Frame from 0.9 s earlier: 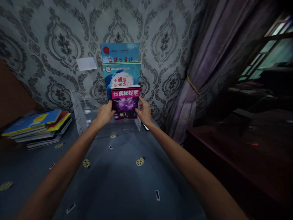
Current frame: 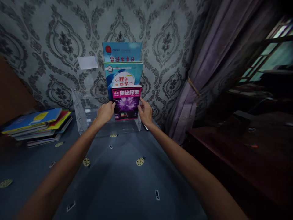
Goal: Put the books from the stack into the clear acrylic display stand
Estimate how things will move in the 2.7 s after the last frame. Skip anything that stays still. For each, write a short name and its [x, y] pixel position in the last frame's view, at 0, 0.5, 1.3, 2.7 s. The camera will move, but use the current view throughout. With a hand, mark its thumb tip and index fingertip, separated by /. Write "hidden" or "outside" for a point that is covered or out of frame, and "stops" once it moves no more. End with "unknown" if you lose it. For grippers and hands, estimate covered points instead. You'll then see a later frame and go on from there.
left hand: [114, 103]/[113, 108] [114, 103]/[113, 109] [114, 104]/[113, 108] [105, 112]/[107, 112]
right hand: [139, 106]/[137, 98] [138, 105]/[139, 97] [138, 103]/[137, 98] [136, 118]/[135, 116]

